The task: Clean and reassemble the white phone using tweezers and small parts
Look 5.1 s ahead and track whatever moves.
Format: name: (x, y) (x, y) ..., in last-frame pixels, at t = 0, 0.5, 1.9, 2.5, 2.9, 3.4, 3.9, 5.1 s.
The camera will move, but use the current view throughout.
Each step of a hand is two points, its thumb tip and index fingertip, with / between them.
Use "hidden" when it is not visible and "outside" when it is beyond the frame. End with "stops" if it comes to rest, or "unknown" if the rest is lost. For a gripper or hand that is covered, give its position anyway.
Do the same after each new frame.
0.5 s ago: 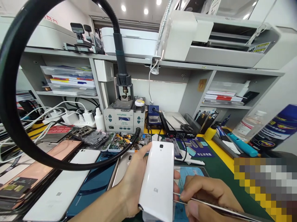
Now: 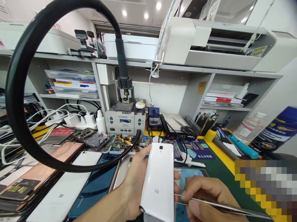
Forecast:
white Mi phone: (159, 182) (155, 168) (154, 168) (154, 170) (154, 170) (153, 169) (154, 170) (168, 156)
left hand: (155, 146)/(175, 164) (150, 139)/(166, 148) (149, 137)/(169, 152) (150, 137)/(169, 150) (149, 137)/(168, 150) (149, 137)/(170, 151) (149, 138)/(170, 153) (176, 182)/(173, 162)

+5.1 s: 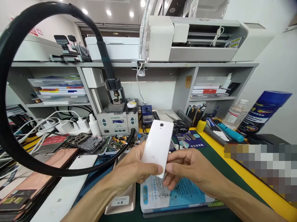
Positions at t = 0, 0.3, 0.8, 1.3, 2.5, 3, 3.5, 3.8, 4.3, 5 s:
white Mi phone: (157, 148) (158, 146) (157, 145) (158, 146) (159, 148) (156, 145) (150, 138) (148, 137) (140, 131) (143, 136)
small yellow bottle with black cap: (201, 125) (201, 125) (201, 125) (201, 125) (201, 125) (201, 125) (201, 125) (202, 127) (193, 125) (177, 138)
left hand: (164, 170)/(162, 153) (164, 168)/(163, 152) (165, 165)/(162, 149) (165, 168)/(164, 149) (164, 170)/(163, 152) (166, 164)/(160, 147) (169, 153)/(152, 137) (165, 151)/(149, 132) (149, 145)/(147, 130) (148, 149)/(151, 135)
right hand: (166, 168)/(157, 164) (167, 167)/(158, 164) (166, 164)/(159, 163) (166, 168)/(159, 166) (166, 167)/(159, 169) (164, 168)/(158, 164) (189, 127)/(185, 133) (211, 117)/(213, 116) (189, 126)/(192, 118) (178, 143)/(172, 135)

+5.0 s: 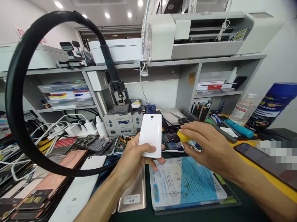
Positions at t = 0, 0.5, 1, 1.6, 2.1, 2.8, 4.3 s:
small yellow bottle with black cap: (184, 136) (184, 136) (184, 136) (184, 136) (200, 123) (208, 122) (209, 123)
left hand: (157, 148)/(158, 134) (157, 148)/(159, 135) (157, 149)/(159, 136) (157, 149)/(159, 136) (158, 149)/(160, 135) (164, 148)/(162, 140) (169, 148)/(154, 131)
right hand: (186, 141)/(179, 133) (187, 142)/(181, 134) (186, 141)/(181, 134) (187, 141)/(181, 134) (197, 123)/(203, 117) (208, 118)/(211, 117) (207, 123)/(209, 122)

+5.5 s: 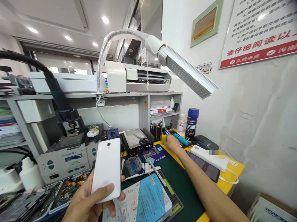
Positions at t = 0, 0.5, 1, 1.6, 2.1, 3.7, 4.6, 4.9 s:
left hand: (122, 180)/(111, 163) (126, 183)/(114, 165) (125, 182)/(114, 165) (124, 182)/(114, 164) (124, 180)/(115, 163) (119, 179)/(116, 163) (117, 180)/(117, 164) (120, 183)/(119, 164)
right hand: (166, 139)/(168, 138) (172, 143)/(174, 141) unknown

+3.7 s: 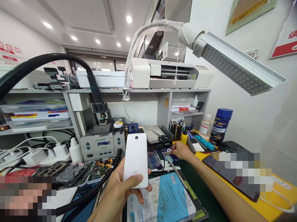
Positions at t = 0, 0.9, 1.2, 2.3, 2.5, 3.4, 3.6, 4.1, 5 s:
white Mi phone: (136, 160) (134, 157) (137, 159) (138, 160) (138, 159) (135, 157) (135, 157) (134, 156) (152, 197)
small thin metal pry blade: hidden (152, 175) (153, 172) (152, 174) (152, 173) (150, 171) (150, 170) (151, 168) (158, 163)
left hand: (144, 171)/(139, 155) (143, 171)/(140, 156) (145, 174)/(142, 156) (147, 173)/(144, 155) (147, 172)/(143, 155) (145, 168)/(138, 153) (144, 167)/(138, 153) (143, 167)/(138, 152) (148, 197)/(148, 198)

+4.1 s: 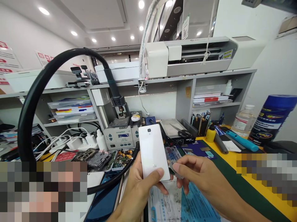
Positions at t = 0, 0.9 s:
white Mi phone: (154, 152) (175, 199)
small thin metal pry blade: (173, 166) (182, 162)
left hand: (165, 166)/(157, 148) (170, 198)/(171, 199)
right hand: (172, 163)/(173, 175) (186, 162)/(185, 171)

